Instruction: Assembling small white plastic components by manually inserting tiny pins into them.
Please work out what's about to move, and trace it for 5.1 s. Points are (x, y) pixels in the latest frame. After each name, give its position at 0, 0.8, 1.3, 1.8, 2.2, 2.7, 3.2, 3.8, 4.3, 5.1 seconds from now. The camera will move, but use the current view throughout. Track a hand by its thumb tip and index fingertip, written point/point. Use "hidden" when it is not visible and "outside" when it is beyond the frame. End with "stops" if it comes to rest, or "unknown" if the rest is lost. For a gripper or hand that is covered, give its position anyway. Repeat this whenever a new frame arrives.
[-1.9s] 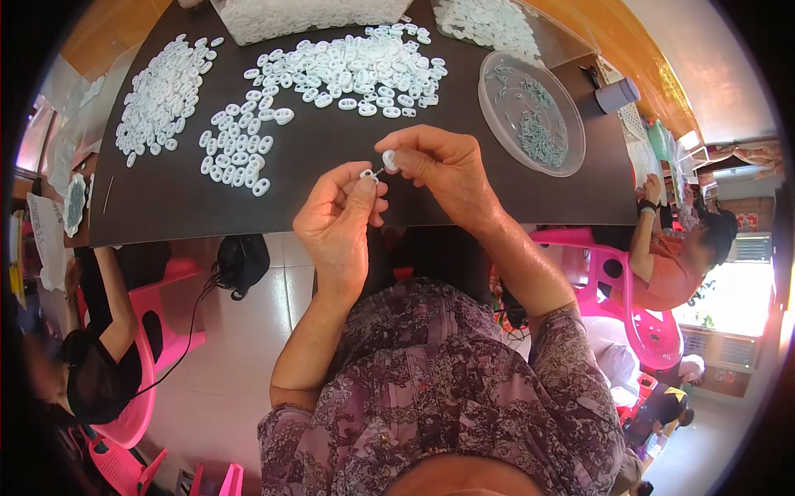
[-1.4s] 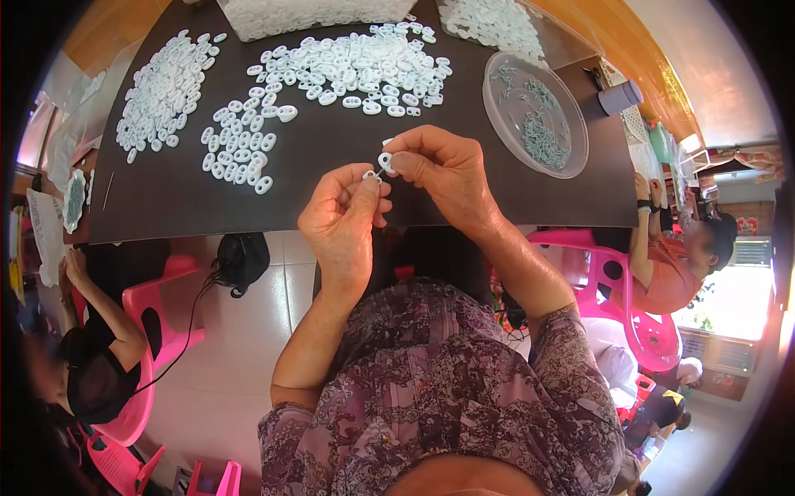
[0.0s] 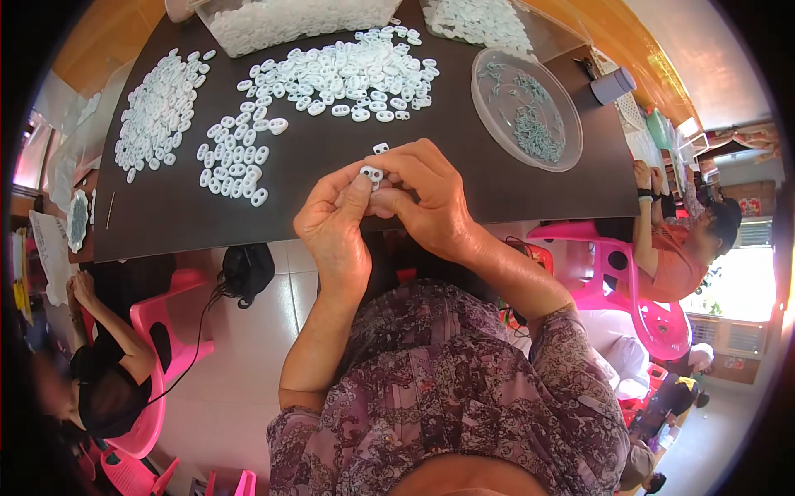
left hand: (362, 176)/(365, 163) (371, 188)/(369, 166) (365, 191)/(362, 167) (367, 192)/(363, 166) (365, 194)/(358, 169) (358, 196)/(359, 174) (350, 193)/(356, 176) (353, 179)/(367, 176) (368, 152)/(375, 134) (366, 166)/(365, 157)

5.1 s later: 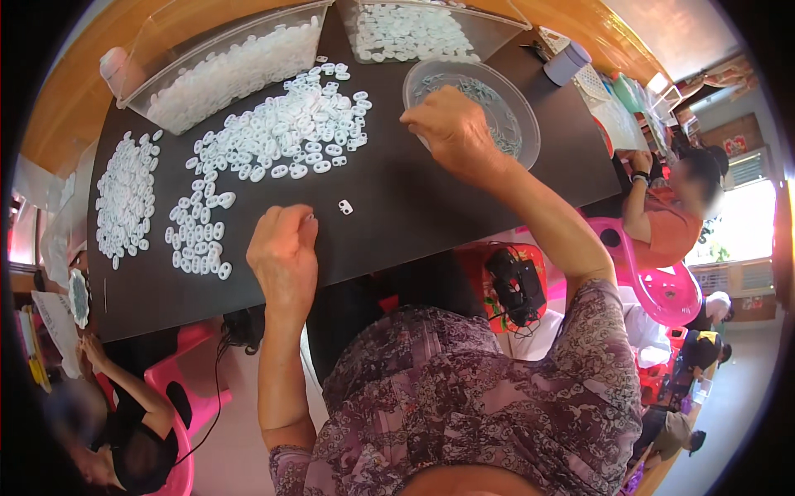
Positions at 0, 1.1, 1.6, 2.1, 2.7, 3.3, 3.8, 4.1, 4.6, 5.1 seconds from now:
white two-hole plastic insert: hidden (299, 230) (313, 244) (313, 247) (300, 239) (297, 236) (295, 240) (299, 240) (300, 242) (310, 242)
white oval plastic shell: (322, 166) (322, 166) (322, 166) (322, 166) (322, 166) (317, 168) (310, 218) (309, 224) (310, 229) (306, 234)
tiny metal pin: hidden hidden (322, 243) (319, 243) (309, 233) (305, 229) (304, 233) (308, 234) hidden hidden
left hand: (309, 223)/(305, 216) (298, 230)/(298, 218) (315, 244)/(318, 240) (318, 249)/(319, 245) (300, 240)/(304, 233) (297, 238)/(301, 230) (296, 244)/(296, 228) (301, 243)/(301, 231) (303, 244)/(303, 232) (304, 243)/(301, 224)
right hand: (422, 121)/(417, 115) (409, 147)/(410, 138) (330, 241)/(325, 230) (327, 244)/(325, 231) (330, 202)/(326, 194) (327, 170)/(326, 164) (320, 213)/(313, 211) (320, 219)/(311, 215) (321, 226)/(314, 218) (324, 237)/(314, 227)

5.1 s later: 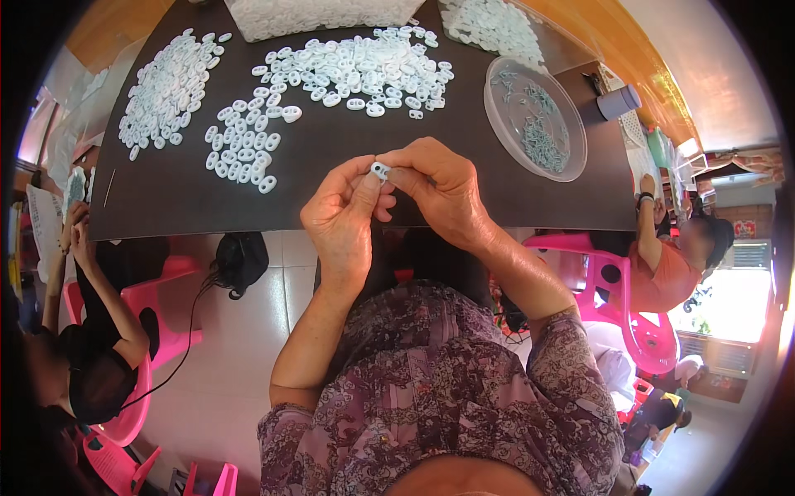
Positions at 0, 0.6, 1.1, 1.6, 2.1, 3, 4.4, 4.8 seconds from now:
white two-hole plastic insert: (380, 177) (379, 181) (381, 183) (379, 190) (378, 191) (378, 207) hidden hidden
white oval plastic shell: (379, 169) (378, 170) (379, 174) (377, 179) (376, 183) (377, 200) hidden hidden
left hand: (374, 177)/(374, 159) (363, 177)/(363, 158) (368, 179)/(368, 163) (368, 184)/(368, 168) (364, 187)/(370, 175) (358, 206)/(366, 196) (394, 163)/(406, 148) (391, 171)/(406, 164)
right hand: (394, 178)/(388, 165) (387, 189)/(380, 159) (390, 188)/(383, 160) (385, 194)/(383, 174) (384, 195)/(383, 177) (376, 207)/(384, 190) outside (542, 46)/(541, 38)

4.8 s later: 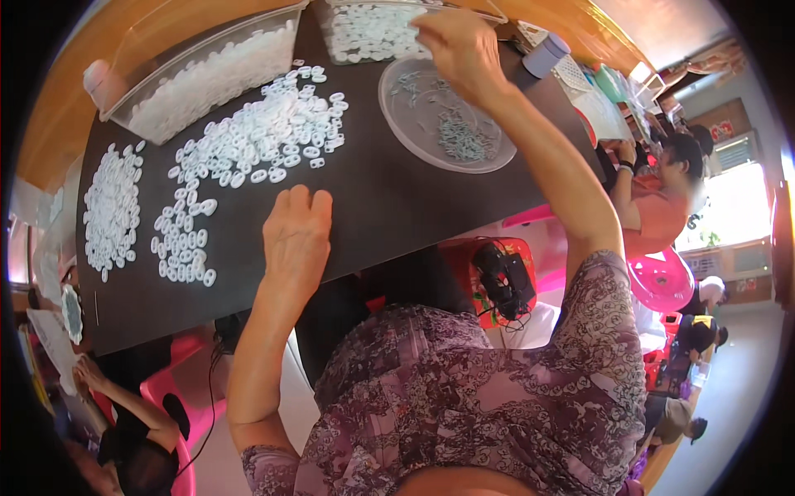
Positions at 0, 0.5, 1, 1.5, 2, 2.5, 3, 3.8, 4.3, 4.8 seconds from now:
white two-hole plastic insert: (321, 211) (316, 221) (309, 226) (305, 225) (291, 227) (299, 237) stops
left hand: (314, 223)/(322, 213) (312, 227)/(308, 220) (308, 227)/(302, 222) (304, 228)/(301, 219) (291, 228)/(292, 219) (294, 237)/(298, 230) (294, 240)/(296, 224) (299, 245)/(303, 241) stops
right hand: (425, 35)/(422, 28) (427, 125)/(433, 122) (435, 117)/(431, 110) (429, 126)/(431, 125) (412, 138)/(410, 131) (312, 235)/(308, 224) (316, 231)/(312, 220) (314, 237)/(310, 227) (314, 240)/(313, 230) (309, 240)/(306, 231)

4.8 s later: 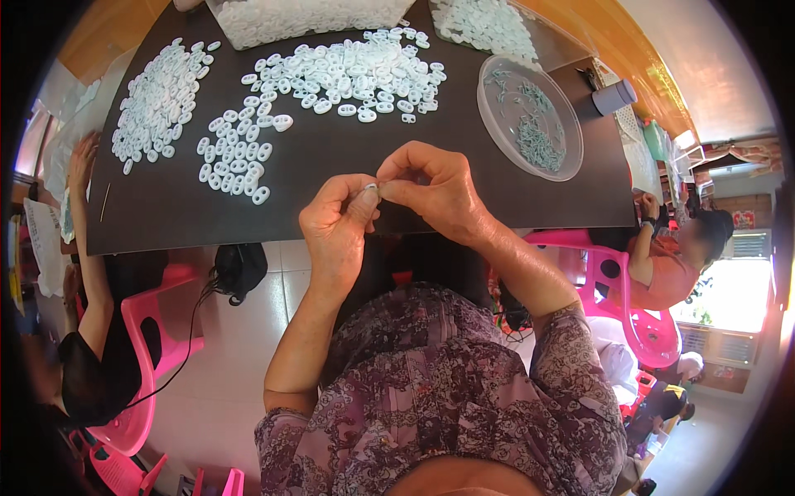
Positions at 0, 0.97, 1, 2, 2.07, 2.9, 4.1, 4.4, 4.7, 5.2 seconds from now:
white two-hole plastic insert: (371, 186) (358, 175) (357, 175) (353, 169) (354, 171) hidden (370, 186) (371, 191) stops
white oval plastic shell: (366, 115) (384, 107) (385, 109) (379, 164) (381, 160) (372, 168) (369, 176) (368, 181) (368, 184) (366, 188)
tiny metal pin: (378, 186) (369, 172) (368, 173) (363, 165) (364, 166) hidden hidden hidden hidden hidden
left hand: (375, 187)/(376, 187) (360, 176)/(364, 173) (358, 177)/(363, 172) (351, 171)/(354, 165) (353, 173)/(355, 165) unknown
right hand: (386, 189)/(385, 179) (390, 106)/(394, 106) (392, 108)/(395, 108) (388, 165)/(381, 160) (390, 162)/(383, 157) (382, 171)/(378, 158) (379, 193)/(373, 166) (378, 197)/(372, 172) stops

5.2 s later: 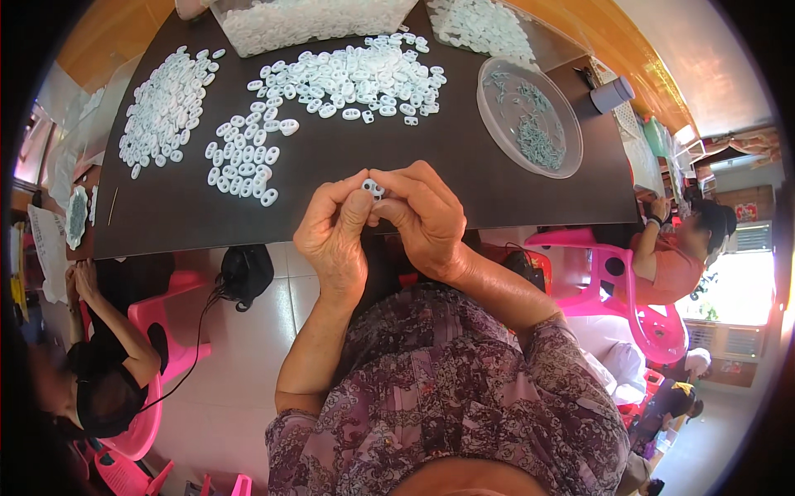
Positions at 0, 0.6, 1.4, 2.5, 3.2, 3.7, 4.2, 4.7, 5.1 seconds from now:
white two-hole plastic insert: (376, 196) (374, 200) hidden hidden (358, 208) (356, 207) (355, 205) (354, 203) (352, 212)
white oval plastic shell: (373, 187) (373, 192) (371, 199) (364, 199) (357, 201) (362, 208) (349, 202) (351, 195) (350, 205)
left hand: (366, 194)/(366, 178) (353, 196)/(359, 188) (358, 205)/(365, 199) (349, 206)/(356, 197) (334, 210)/(345, 206) (345, 216)/(354, 215) (337, 211)/(348, 215) (333, 206)/(339, 196) (334, 213)/(341, 193)
right hand: (383, 199)/(379, 173) (378, 202)/(376, 180) (377, 201)/(376, 186) (368, 199)/(370, 187) (355, 211)/(361, 185) (362, 212)/(365, 193) (350, 209)/(353, 191) (358, 214)/(354, 181) (354, 215)/(356, 190)

